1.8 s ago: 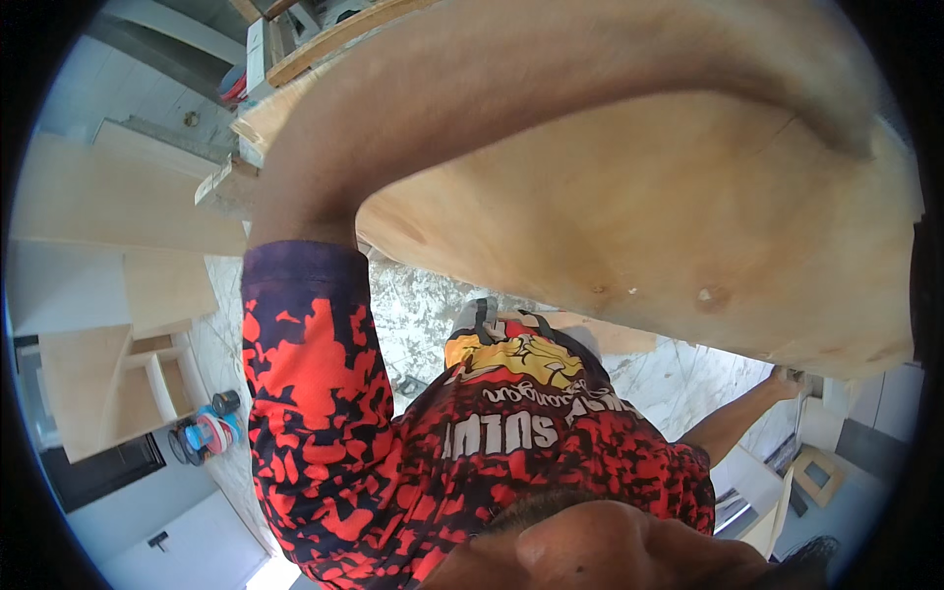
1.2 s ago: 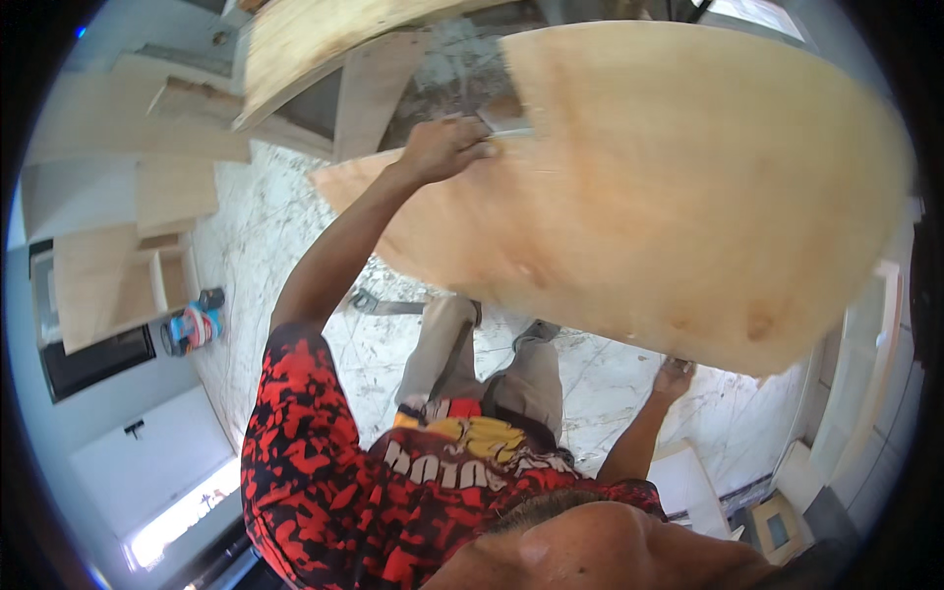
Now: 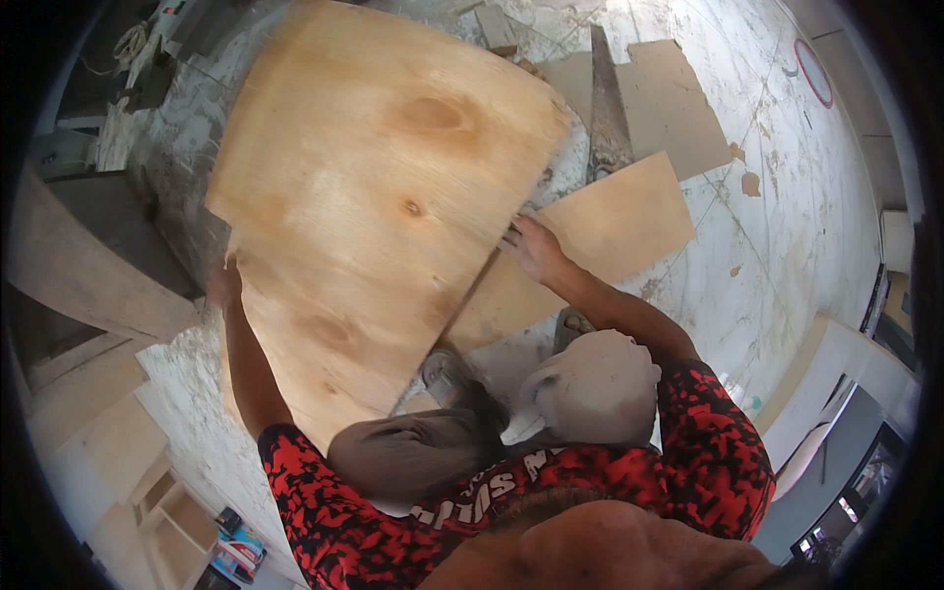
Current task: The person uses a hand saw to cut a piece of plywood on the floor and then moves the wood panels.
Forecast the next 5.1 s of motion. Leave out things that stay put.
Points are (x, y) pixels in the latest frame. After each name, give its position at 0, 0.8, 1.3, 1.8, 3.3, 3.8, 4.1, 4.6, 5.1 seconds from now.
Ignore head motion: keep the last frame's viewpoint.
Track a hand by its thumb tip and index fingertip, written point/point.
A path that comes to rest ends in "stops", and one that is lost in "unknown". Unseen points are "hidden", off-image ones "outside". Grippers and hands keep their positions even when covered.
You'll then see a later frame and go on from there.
large notched plywood sheet: (369, 214) (326, 236) (334, 237) (336, 232) (326, 220) (320, 221) (323, 221) (330, 219) (335, 216)
hand saw: (606, 118) (606, 118) (606, 118) (615, 132) (587, 255) (581, 248) (581, 249) (547, 219) (464, 170)
thin pencil: hidden (468, 224) hidden hidden (465, 164) (464, 165) hidden hidden hidden
left hand: (235, 250)/(229, 253) (450, 220)/(458, 214) (458, 201)/(466, 211) (455, 195)/(458, 197) (436, 177)/(451, 181) (433, 175)/(444, 177) (409, 186)/(435, 182) (419, 187)/(440, 179) (436, 188)/(458, 191)
right hand: (513, 216)/(505, 211) (461, 198)/(460, 200) (574, 156)/(575, 148) (636, 206)/(637, 191) (646, 317)/(648, 298) (642, 313)/(644, 295) (641, 311)/(643, 300) (611, 282)/(613, 272) (555, 241)/(558, 229)

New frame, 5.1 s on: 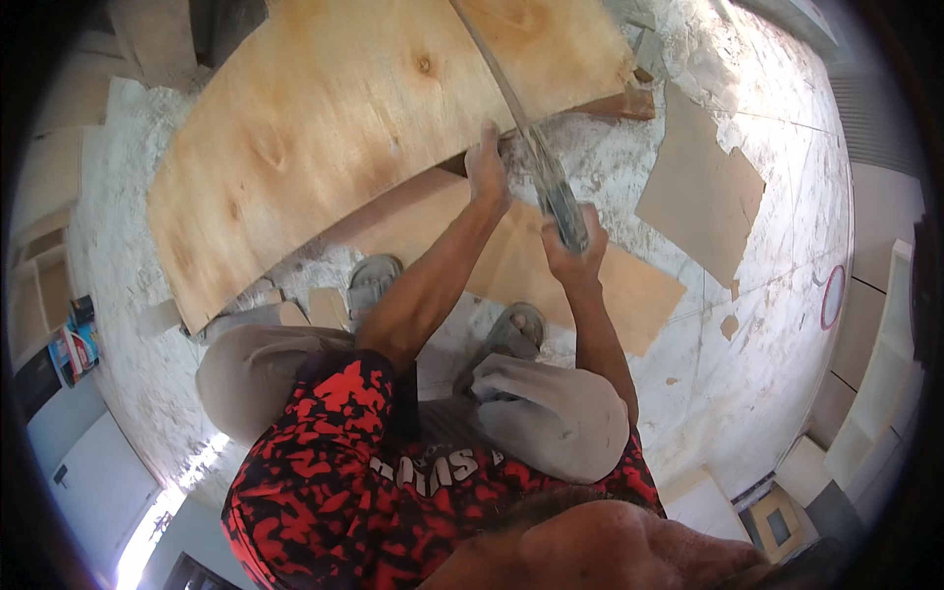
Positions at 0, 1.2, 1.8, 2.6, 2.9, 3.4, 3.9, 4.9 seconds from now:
large notched plywood sheet: (366, 86) (352, 92) (365, 93) (349, 75) stops
long narrow plywood strip: (509, 248) (543, 244) (691, 282) (378, 86) (382, 78) (393, 62) stops
hand saw: (524, 125) (704, 204) stops
left hand: (487, 122)/(503, 138) (436, 162)/(434, 164) (436, 151)/(446, 162) (363, 148)/(340, 138) (362, 146)/(334, 132) (367, 123)/(337, 109) stops
right hand: (558, 240)/(567, 231) (615, 228)/(628, 234) (756, 456)/(750, 455) (491, 111)/(501, 92) (511, 181)/(512, 166) (510, 152)/(507, 142) (514, 152)/(512, 142) (517, 153)/(512, 141)

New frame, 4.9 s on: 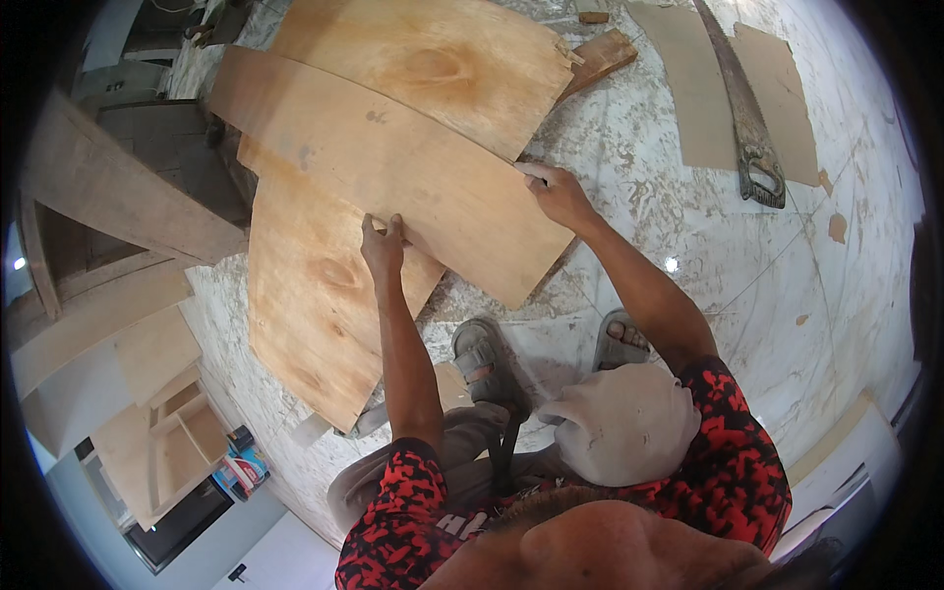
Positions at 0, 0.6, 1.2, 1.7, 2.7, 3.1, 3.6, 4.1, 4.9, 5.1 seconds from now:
long narrow plywood strip: (381, 159) (378, 160) (374, 172) (361, 165) (393, 150) (385, 150) (379, 140) (402, 145) (389, 155) (421, 139)
thin pencil: hidden hidden hidden (525, 200) (470, 104) hidden hidden hidden hidden hidden
left hand: (398, 217)/(370, 215) (400, 215)/(371, 215) (395, 215)/(375, 208) (485, 181)/(475, 160) (367, 130)/(334, 128) (373, 132)/(341, 129) (381, 130)/(349, 126) (378, 127)/(345, 124) (354, 128)/(322, 128) (309, 140)/(292, 149)
right hand: (529, 178)/(520, 168) (532, 176)/(525, 165) (525, 174)/(522, 155) (516, 201)/(518, 196) (478, 111)/(484, 111) (323, 45)/(329, 36) (278, 36)/(281, 26) (362, 65)/(363, 61) (532, 180)/(540, 173) (577, 184)/(580, 187)

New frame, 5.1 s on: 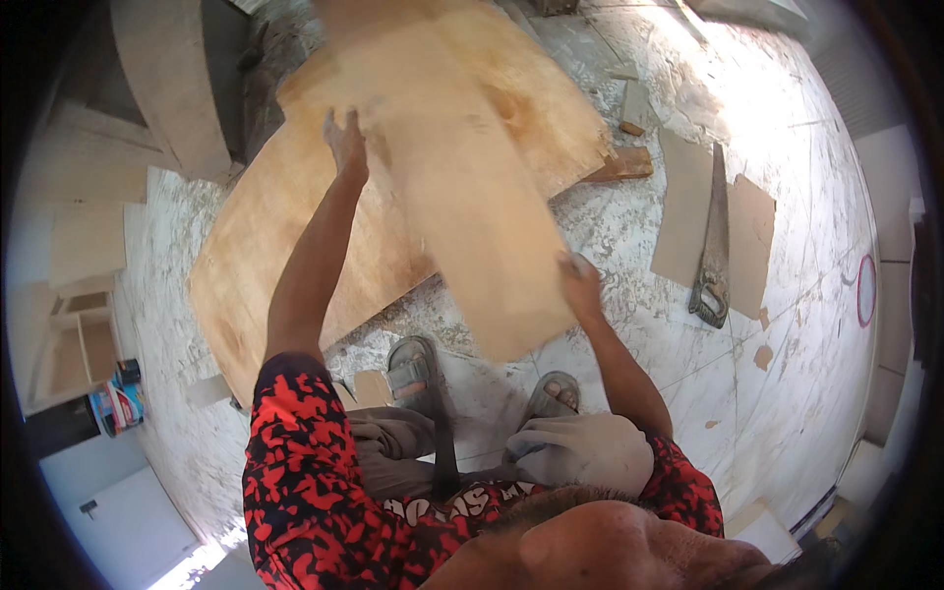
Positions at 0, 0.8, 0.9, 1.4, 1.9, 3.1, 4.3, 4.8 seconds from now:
large notched plywood sheet: (383, 170) (395, 167) (395, 175) (382, 126) (323, 116) (365, 119) (345, 115) (351, 106)
long narrow plywood strip: (450, 162) (666, 192) (691, 206) (658, 155) (664, 172) (653, 117) stops
whitish plastic container: hidden hidden hidden hidden (473, 52) hidden (482, 94) (462, 109)
left hand: (357, 110)/(333, 110) (414, 283)/(428, 250) (410, 281)/(423, 247) (325, 271)/(331, 229) (283, 222)/(283, 185) (262, 232)/(270, 189) (220, 253)/(229, 198) (211, 257)/(217, 211)
right hand: (560, 257)/(559, 260) (689, 403)/(669, 404) (690, 388)/(676, 390) (674, 249)/(678, 260) (686, 256)/(692, 262) (538, 64)/(548, 62) (475, 48)/(499, 38) (485, 86)/(519, 92)

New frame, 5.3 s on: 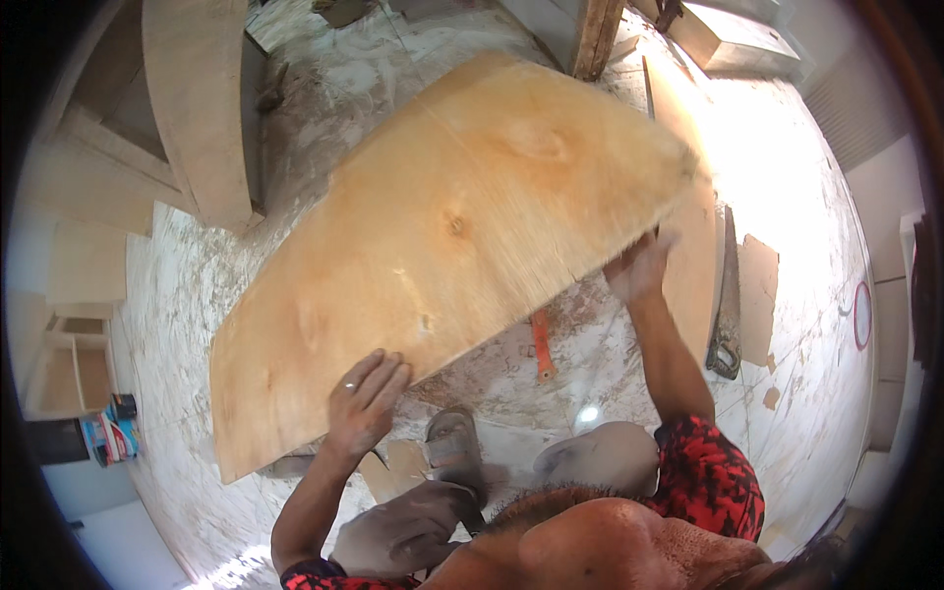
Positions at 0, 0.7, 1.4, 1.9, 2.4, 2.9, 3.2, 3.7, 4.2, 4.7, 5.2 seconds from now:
large notched plywood sheet: (413, 236) (373, 196) (377, 187) (401, 196) (460, 164) (434, 182) (409, 192) (393, 259) (440, 224) (465, 218) (464, 204)
whitish plastic container: (512, 189) (517, 206) (499, 198) (554, 191) hidden hidden hidden hidden hidden hidden hidden
left hand: (390, 384)/(406, 364) (457, 193)/(437, 190) (458, 171)/(437, 174) (507, 197)/(479, 183) (562, 216)/(536, 196) (520, 179)/(496, 160) (526, 197)/(505, 174) (307, 422)/(314, 390) (338, 349)/(338, 333) (390, 362)/(404, 352) (482, 324)/(504, 284)
right hand: (643, 224)/(621, 187) (557, 96)/(536, 88) (540, 53)/(527, 43) (553, 96)/(532, 86) (556, 142)/(544, 138) (554, 131)/(549, 118) (556, 107)/(546, 98) (623, 196)/(623, 168) (643, 270)/(633, 256) (600, 375)/(601, 351) (713, 365)/(718, 348)

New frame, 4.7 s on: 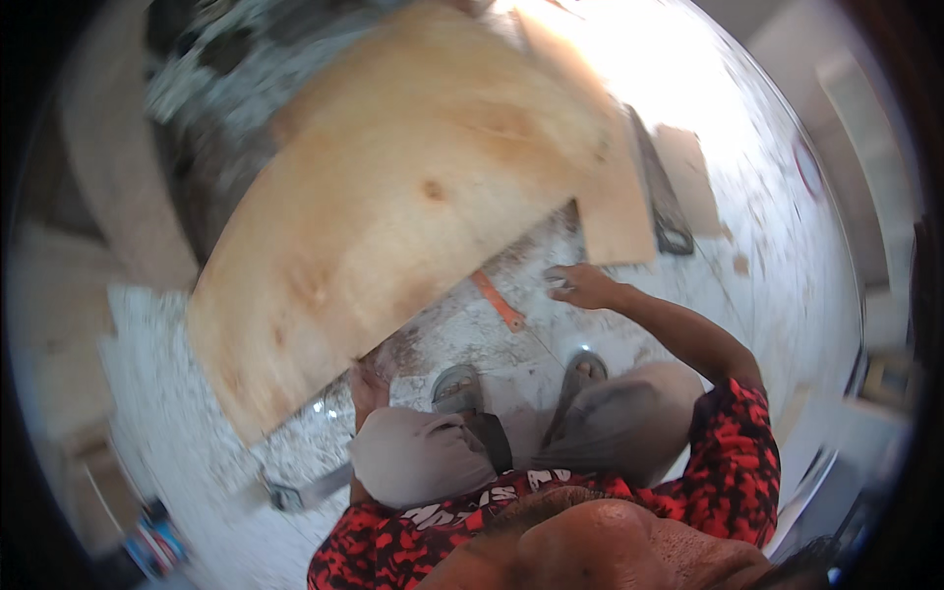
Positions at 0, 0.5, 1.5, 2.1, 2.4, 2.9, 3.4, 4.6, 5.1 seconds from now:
large notched plywood sheet: (376, 206) (365, 191) (367, 209) (378, 216) (378, 216) (396, 207) (403, 211) (392, 211) (389, 217)
hand saw: (659, 189) (642, 190) (675, 217) (470, 89) (454, 88) (449, 105) (454, 119) (400, 77) (422, 105)
left hand: (354, 359)/(365, 346) (417, 287)/(420, 242) (425, 307)/(443, 278) (429, 250)/(425, 220) (353, 86)/(342, 78) (364, 55)/(359, 59) (373, 65)/(368, 69) (371, 70)/(370, 75) (360, 73)/(357, 77)
right hand: (547, 294)/(540, 273) (661, 252)/(660, 235) (685, 292)/(696, 283) (484, 132)/(494, 123) (441, 116)/(455, 105) (445, 129)/(458, 117) (445, 131)/(460, 116) (407, 79)/(415, 66) (412, 99)/(421, 87)

